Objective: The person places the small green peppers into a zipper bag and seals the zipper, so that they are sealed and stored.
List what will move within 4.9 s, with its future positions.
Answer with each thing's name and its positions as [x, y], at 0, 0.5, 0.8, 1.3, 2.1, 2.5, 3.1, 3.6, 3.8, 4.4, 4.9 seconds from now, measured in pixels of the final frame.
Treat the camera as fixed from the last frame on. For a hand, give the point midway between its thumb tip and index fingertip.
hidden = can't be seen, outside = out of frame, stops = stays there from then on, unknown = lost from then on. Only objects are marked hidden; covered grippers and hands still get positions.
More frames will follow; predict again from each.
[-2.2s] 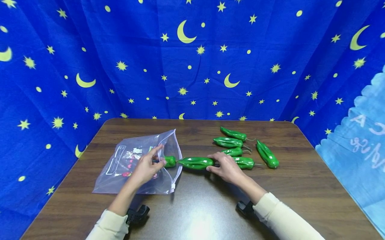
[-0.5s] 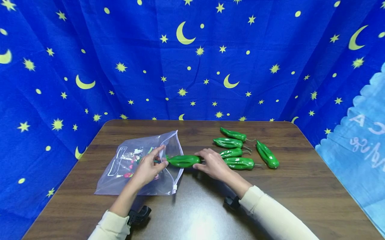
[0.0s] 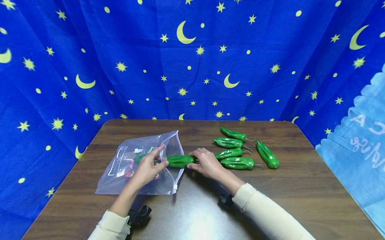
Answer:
green pepper: [179, 161] [174, 163] [172, 163] [168, 164] stops
right hand: [187, 160] [182, 162] [180, 163] [174, 164] [178, 163] [189, 162] [206, 161] [225, 159] [232, 159] [240, 160] [242, 161]

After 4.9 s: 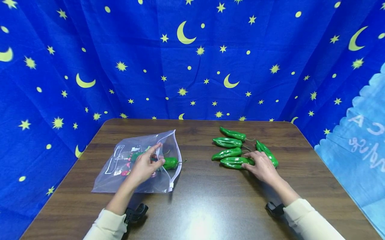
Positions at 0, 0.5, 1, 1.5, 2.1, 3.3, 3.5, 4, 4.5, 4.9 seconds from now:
green pepper: [237, 163] [237, 163] [236, 163] [235, 163] [229, 164] [205, 165] [203, 166] [197, 162] [194, 160] [189, 158]
right hand: [242, 161] [245, 162] [244, 164] [243, 164] [236, 164] [212, 165] [210, 164] [206, 162] [202, 159] [197, 158]

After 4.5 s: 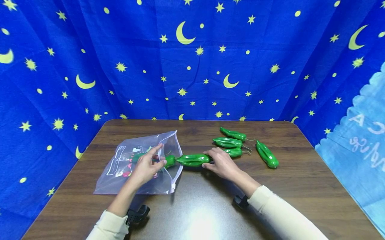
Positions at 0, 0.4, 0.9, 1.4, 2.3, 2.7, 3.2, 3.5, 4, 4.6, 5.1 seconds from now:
green pepper: [162, 163] [160, 165] hidden hidden [132, 177] stops
green pepper: [194, 160] [189, 159] [184, 159] [178, 158] [171, 160] stops
right hand: [202, 159] [197, 158] [191, 158] [185, 158] [176, 161] [176, 161] [191, 157] [199, 156] [215, 151] [227, 149] [231, 150]

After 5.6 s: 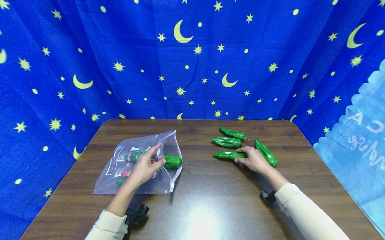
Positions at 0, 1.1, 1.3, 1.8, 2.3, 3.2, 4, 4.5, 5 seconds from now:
green pepper: [168, 161] [168, 161] [168, 161] [168, 161] [168, 161] [156, 160] [143, 154] stops
green pepper: [230, 155] [223, 156] [218, 158] [206, 159] [200, 160] [187, 161] [178, 160] [175, 159] [170, 158]
right hand: [234, 155] [228, 157] [223, 158] [212, 160] [206, 161] [193, 162] [183, 160] [180, 159] [176, 158]

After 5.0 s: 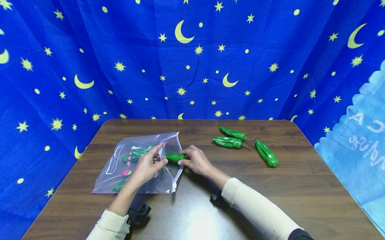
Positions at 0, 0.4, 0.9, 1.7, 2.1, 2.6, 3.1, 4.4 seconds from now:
green pepper: [228, 142] [228, 142] [228, 142] [228, 142] [227, 142] [227, 142] [227, 143] [214, 162]
right hand: [177, 158] [177, 156] [191, 154] [224, 140] [231, 139] [233, 141] [232, 144] [219, 162]

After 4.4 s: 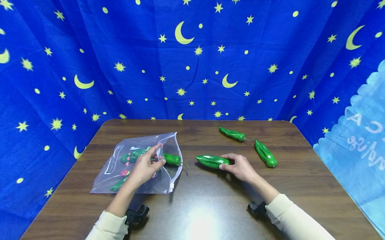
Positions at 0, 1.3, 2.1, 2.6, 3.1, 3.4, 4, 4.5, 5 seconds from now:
green pepper: [167, 158] [165, 157] [155, 153] hidden hidden hidden hidden hidden hidden
green pepper: [213, 162] [195, 165] [185, 160] [180, 161] [175, 162] [173, 162] [169, 163] stops
right hand: [218, 162] [201, 164] [191, 160] [184, 159] [179, 159] [177, 159] [173, 161] [187, 155] [211, 141]

